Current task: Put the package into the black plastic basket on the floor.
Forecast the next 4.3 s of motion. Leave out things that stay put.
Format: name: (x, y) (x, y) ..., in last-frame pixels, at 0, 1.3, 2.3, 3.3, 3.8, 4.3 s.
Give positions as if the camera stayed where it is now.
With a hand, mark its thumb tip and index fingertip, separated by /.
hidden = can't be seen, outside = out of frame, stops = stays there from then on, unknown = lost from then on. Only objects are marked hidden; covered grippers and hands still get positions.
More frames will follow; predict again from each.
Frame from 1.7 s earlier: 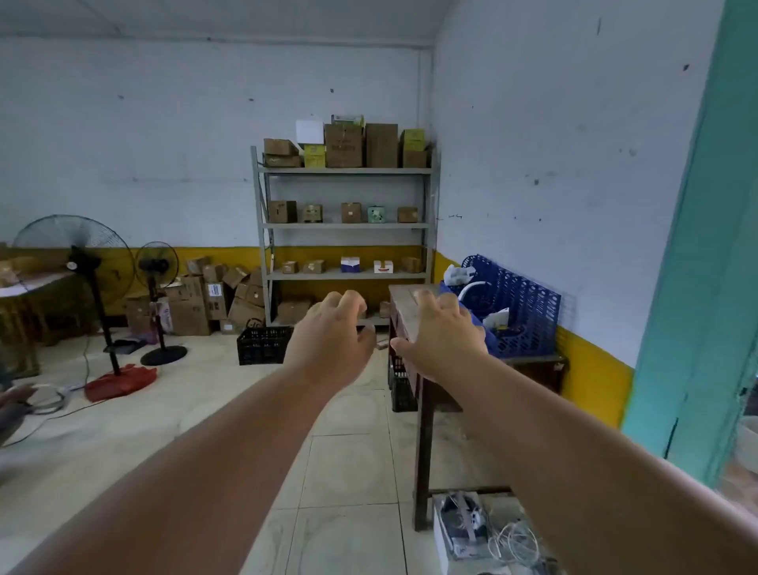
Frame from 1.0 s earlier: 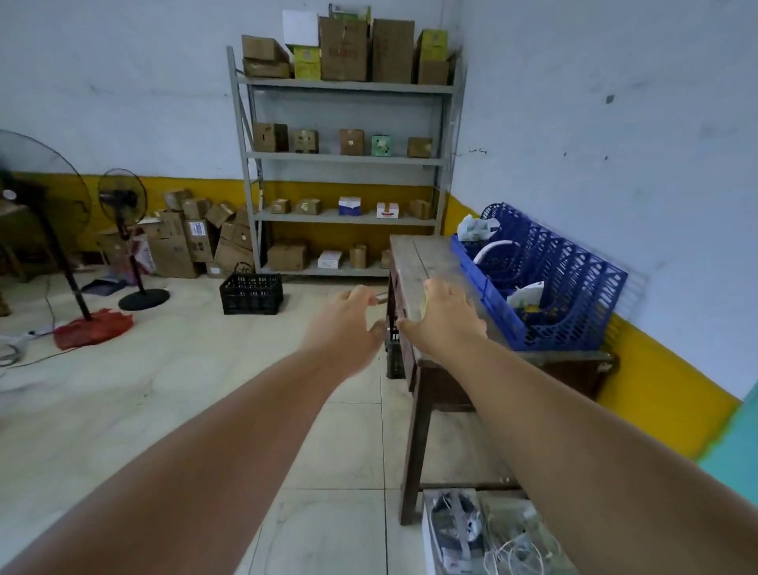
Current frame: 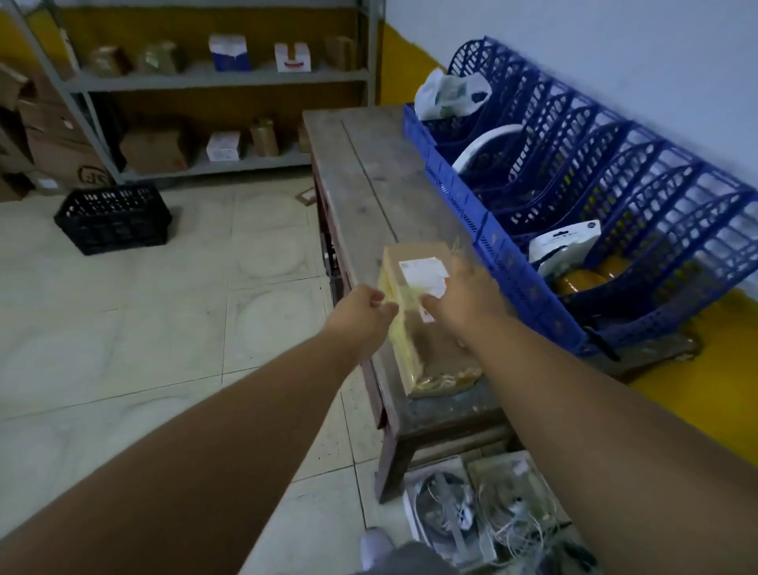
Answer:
taped brown package with white label: (429, 318) outside outside outside outside (59, 163)
left hand: (393, 299)/(380, 293) outside outside outside outside (52, 162)/(52, 157)
right hand: (422, 297)/(455, 255) outside outside outside outside (55, 162)/(62, 152)

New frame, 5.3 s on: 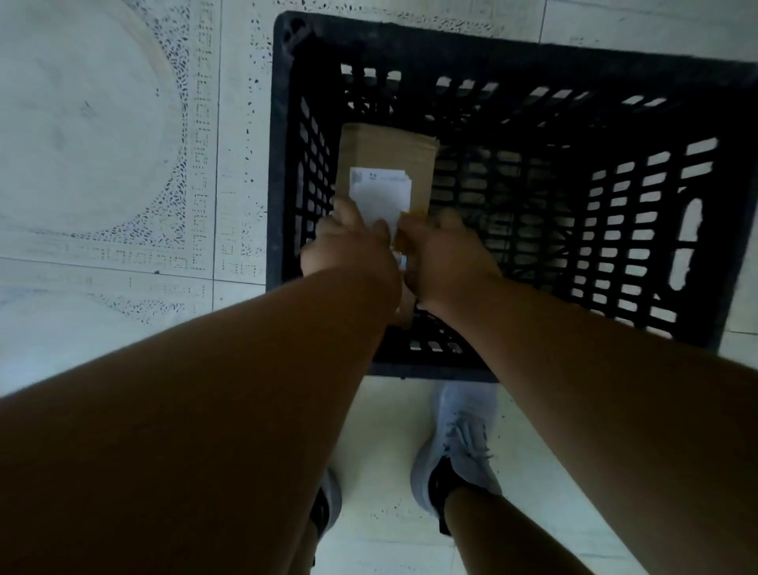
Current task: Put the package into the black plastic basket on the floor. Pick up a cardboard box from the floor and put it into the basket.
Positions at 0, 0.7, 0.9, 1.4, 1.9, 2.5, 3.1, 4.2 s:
taped brown package with white label: (379, 219) (404, 259) stops

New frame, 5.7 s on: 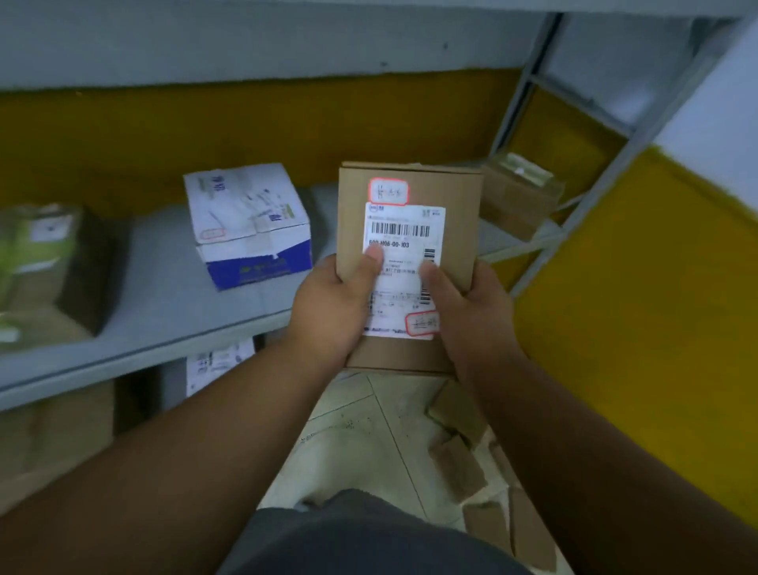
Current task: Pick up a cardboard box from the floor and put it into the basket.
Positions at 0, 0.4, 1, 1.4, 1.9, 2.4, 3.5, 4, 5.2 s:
flat cardboard box with label and red-edged sticker at top: (406, 268) (354, 419) outside hidden hidden hidden outside outside hidden
left hand: (381, 243)/(381, 262) (322, 423)/(320, 425) unknown
right hand: (420, 266)/(433, 263) (376, 417)/(376, 394) unknown

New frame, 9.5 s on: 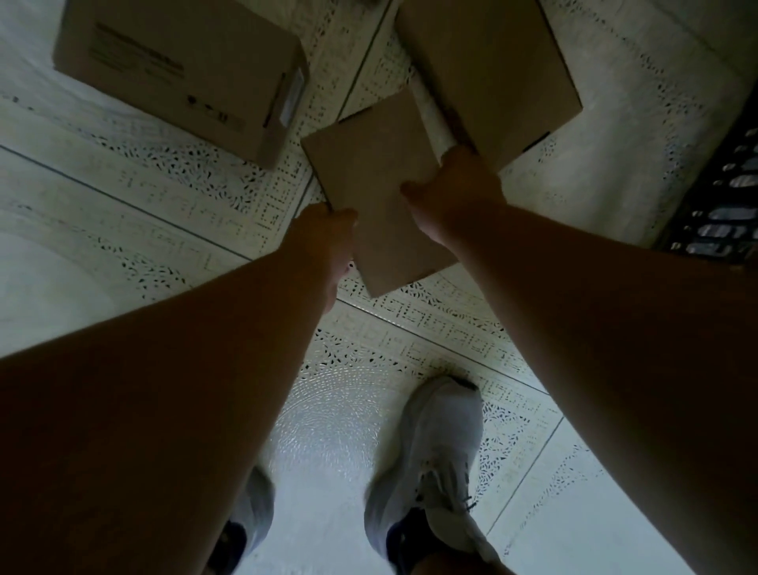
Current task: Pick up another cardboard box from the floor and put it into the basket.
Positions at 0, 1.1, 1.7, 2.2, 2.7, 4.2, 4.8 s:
flat cardboard box with label and red-edged stickers at bottom: (381, 192) hidden hidden hidden hidden hidden outside

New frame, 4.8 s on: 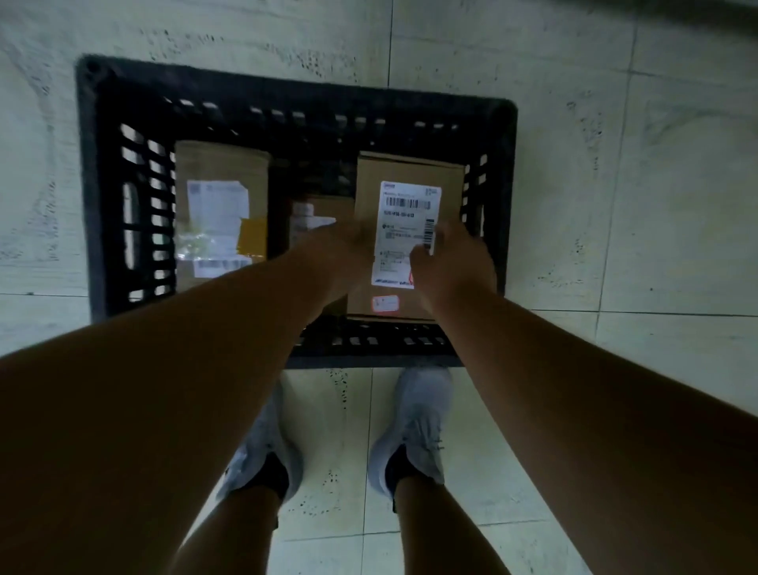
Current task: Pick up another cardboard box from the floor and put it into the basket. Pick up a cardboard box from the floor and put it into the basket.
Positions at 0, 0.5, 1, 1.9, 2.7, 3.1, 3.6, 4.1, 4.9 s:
flat cardboard box with label and red-edged stickers at bottom: (405, 237) (397, 247) (395, 251) hidden hidden hidden hidden hidden hidden
left hand: (376, 242)/(384, 245) (366, 269)/(368, 259) (335, 274)/(347, 219) unknown
right hand: (417, 242)/(430, 227) (382, 259)/(399, 240) (381, 228)/(382, 183) unknown

